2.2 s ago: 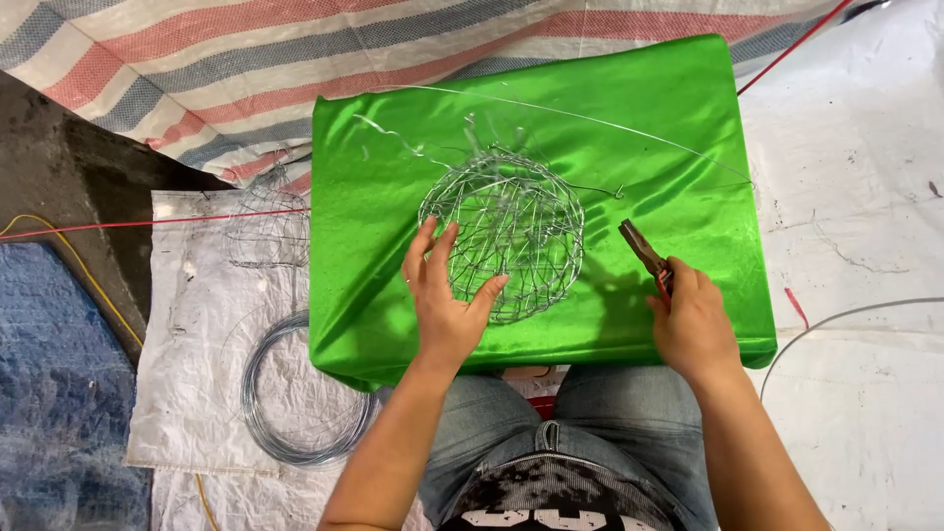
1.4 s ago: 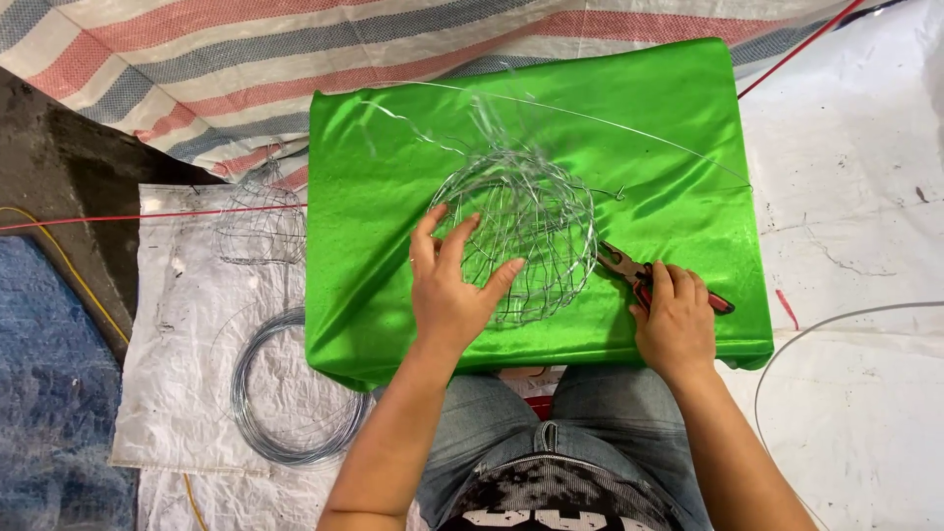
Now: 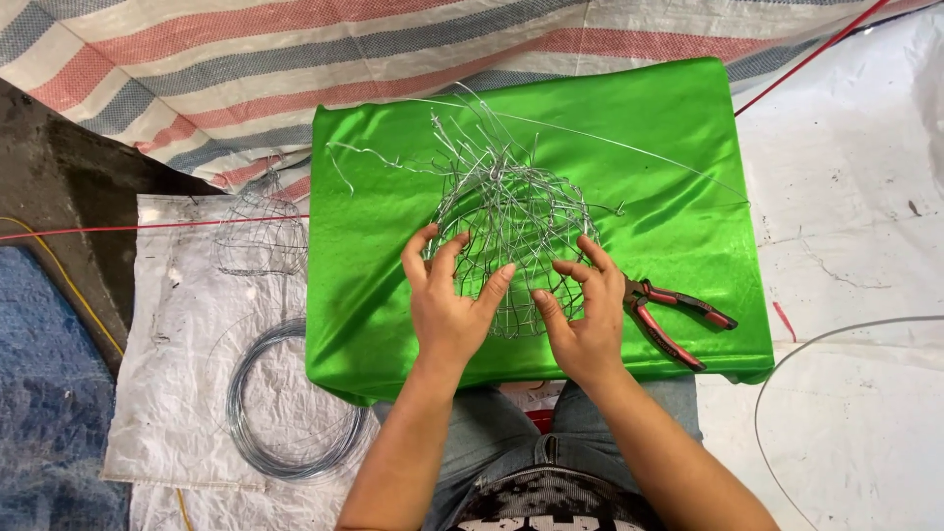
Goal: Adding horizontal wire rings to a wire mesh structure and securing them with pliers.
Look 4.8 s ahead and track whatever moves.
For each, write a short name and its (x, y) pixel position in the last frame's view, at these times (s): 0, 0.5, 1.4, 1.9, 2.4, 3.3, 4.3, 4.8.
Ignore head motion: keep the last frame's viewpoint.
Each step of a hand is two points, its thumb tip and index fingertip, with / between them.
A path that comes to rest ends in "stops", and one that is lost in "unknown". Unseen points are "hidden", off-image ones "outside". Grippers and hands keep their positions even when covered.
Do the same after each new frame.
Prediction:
silver wire mesh cage: (512, 248) (512, 248) (503, 251) (500, 256) (500, 258) (482, 246) (462, 246) (465, 251)
red and black pliers: (656, 308) (656, 308) (656, 308) (656, 308) (656, 308) (656, 308) (649, 303) (561, 372)
left hand: (512, 267)/(466, 240) (521, 272)/(472, 247) (523, 285)/(466, 251) (514, 281)/(457, 261) (520, 284)/(450, 262) (488, 262)/(429, 263) (423, 245)/(386, 251) (441, 261)/(389, 251)
right hand: (534, 290)/(556, 264) (529, 284)/(552, 266) (515, 312)/(528, 284) (525, 313)/(532, 287) (512, 315)/(519, 298) (524, 291)/(523, 288) (641, 333)/(667, 310) (563, 394)/(540, 374)

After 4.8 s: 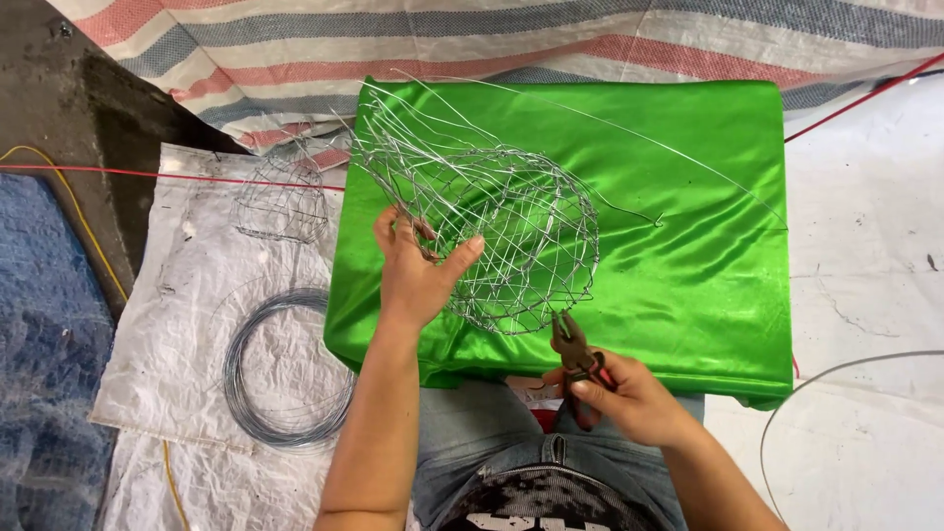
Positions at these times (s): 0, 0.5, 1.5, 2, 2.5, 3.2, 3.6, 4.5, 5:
silver wire mesh cage: (501, 236) (507, 239) (528, 253) (525, 263) (530, 266) (541, 259) (540, 262) (539, 257) (535, 256)
red and black pliers: (581, 369) (557, 363) (591, 382) (608, 389) (626, 407) (617, 347) (616, 344) (619, 339) (624, 337)
left hand: (478, 242)/(423, 226) (480, 251)/(432, 238) (528, 281)/(465, 270) (525, 291)/(468, 277) (523, 284)/(468, 261) (538, 274)/(479, 265) (538, 276)/(478, 272) (540, 276)/(487, 275) (549, 309)/(516, 297)
right hand: (576, 391)/(556, 369) (556, 384)/(540, 367) (589, 380)/(563, 376) (604, 382)/(583, 399) (627, 420)/(599, 411) (619, 370)/(622, 318) (613, 361)/(620, 319) (607, 352)/(624, 327) (618, 354)/(630, 333)

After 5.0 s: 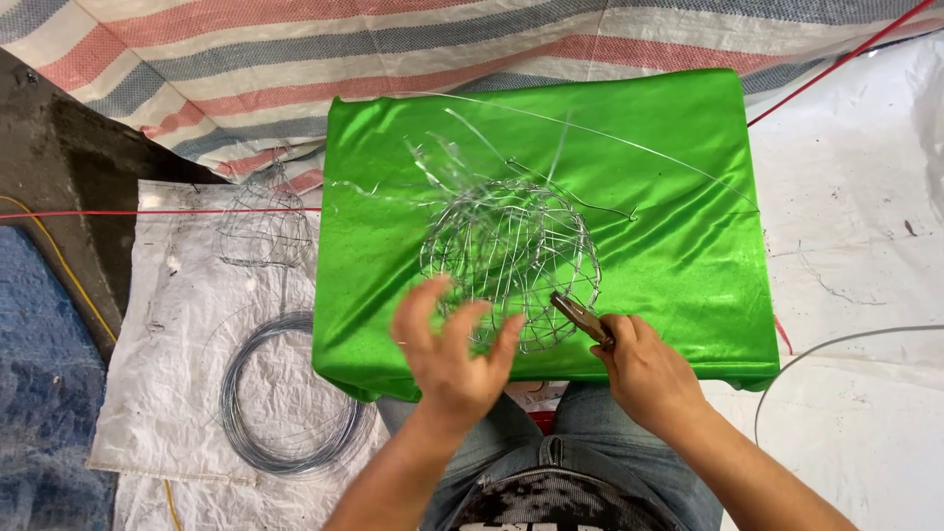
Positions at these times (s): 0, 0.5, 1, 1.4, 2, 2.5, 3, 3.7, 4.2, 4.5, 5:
silver wire mesh cage: (509, 261) (500, 251) (487, 257) (484, 270) (496, 272) (541, 287) (558, 293) (558, 299) (557, 301) (560, 305) (560, 309)
red and black pliers: (602, 333) (598, 313) (620, 330) (565, 377) (567, 367) (625, 366) (640, 376) (653, 392) (666, 366) (653, 363) (653, 368)
left hand: (519, 316)/(486, 308) (547, 289)/(539, 262) (488, 246)/(509, 253) (507, 270)/(507, 272) (505, 279)/(505, 281) (555, 284)/(558, 291) (573, 291)/(574, 297) (573, 294)/(573, 303) (571, 296)/(567, 307) (576, 303)/(572, 311) (581, 306)/(578, 315)
right hand: (599, 350)/(609, 328) (605, 323)/(610, 309) (618, 351)/(621, 320) (555, 393)/(539, 366) (556, 386)/(549, 372) (617, 393)/(622, 387) (626, 395)/(633, 390) (638, 416)/(641, 415) (671, 395)/(680, 363) (657, 388)/(660, 354) (650, 390)/(655, 354)

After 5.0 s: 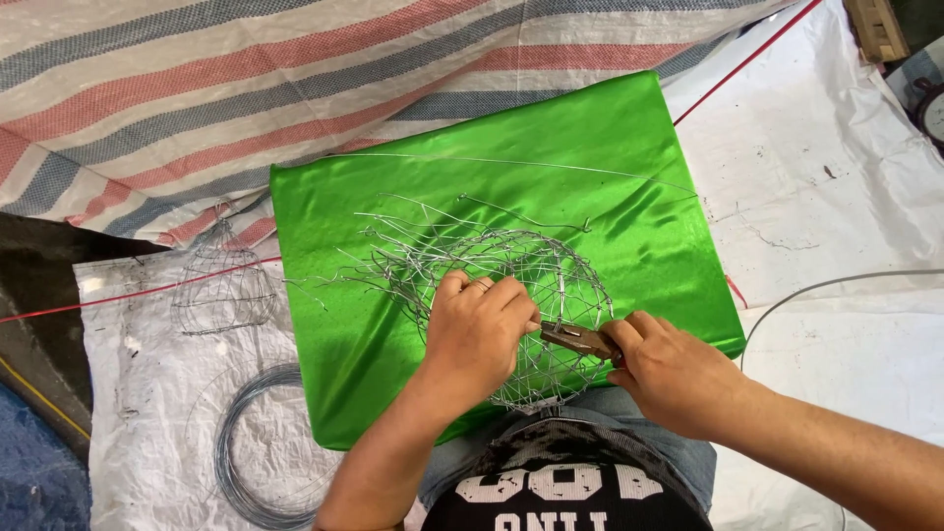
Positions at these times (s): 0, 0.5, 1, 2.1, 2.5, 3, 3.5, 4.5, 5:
silver wire mesh cage: (516, 313) (521, 310) (520, 310) (489, 326) (471, 297) (468, 277) stops
red and black pliers: (614, 348) (622, 342) (621, 345) (595, 335) (560, 351) (579, 337) (554, 320) (522, 376) (551, 348)
left hand: (532, 307)/(531, 316) (550, 309)/(537, 315) (551, 311)/(537, 317) (514, 340)/(486, 327) (504, 328)/(488, 314) (487, 351)/(458, 337) (514, 321)/(472, 312) (502, 322)/(471, 315) (502, 319)/(466, 316)
right hand: (614, 370)/(613, 335) (630, 355)/(639, 338) (634, 352)/(635, 341) (574, 363)/(555, 322) (546, 376)/(519, 345) (557, 353)/(545, 315) (519, 319)/(535, 307) (495, 359)/(495, 354) (520, 335)/(520, 345)

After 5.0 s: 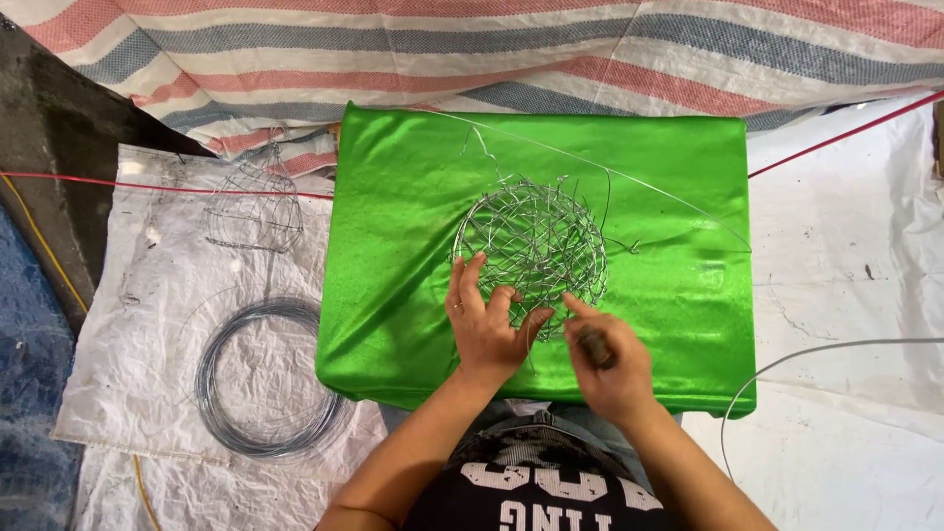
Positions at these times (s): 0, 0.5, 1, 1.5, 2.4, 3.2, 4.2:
silver wire mesh cage: (529, 258) (526, 250) (529, 250) (529, 240) (528, 238) (530, 239) (537, 272)
red and black pliers: (599, 351) (577, 310) (576, 292) (574, 292) (571, 291) (567, 292) (588, 361)
left hand: (554, 311)/(515, 299) (547, 292)/(527, 288) (562, 285)/(549, 270) (557, 287)/(530, 279) (545, 280)/(535, 279) (549, 295)/(529, 285) (596, 242)/(575, 239)
right hand: (569, 330)/(569, 340) (537, 300)/(573, 303) (551, 296)/(576, 275) (535, 287)/(572, 278) (539, 288)/(572, 275) (537, 290)/(571, 275) (573, 377)/(559, 353)

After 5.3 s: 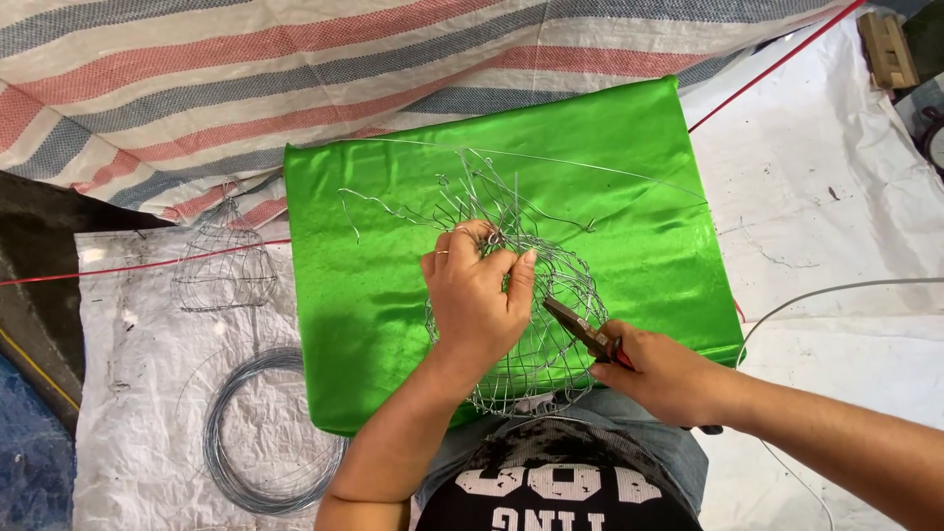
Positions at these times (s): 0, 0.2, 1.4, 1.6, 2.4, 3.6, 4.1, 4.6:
silver wire mesh cage: (519, 316) (517, 314) (520, 311) (520, 312) (513, 311) (503, 316) (483, 318) (477, 323)
red and black pliers: (611, 351) (615, 363) (606, 360) (606, 361) (597, 361) (630, 369) (623, 270) (609, 278)
left hand: (533, 251)/(517, 275) (523, 257)/(507, 269) (513, 265)/(499, 291) (515, 272)/(500, 298) (511, 297)/(499, 319) (494, 294)/(482, 284) (521, 378)/(503, 382) (484, 399)/(403, 256)
right hand: (597, 372)/(602, 349) (598, 385)/(607, 387) (585, 372)/(583, 380) (582, 375)/(589, 376) (575, 376)/(581, 367) (616, 392)/(614, 398) (611, 296)/(632, 261) (578, 306)/(601, 259)

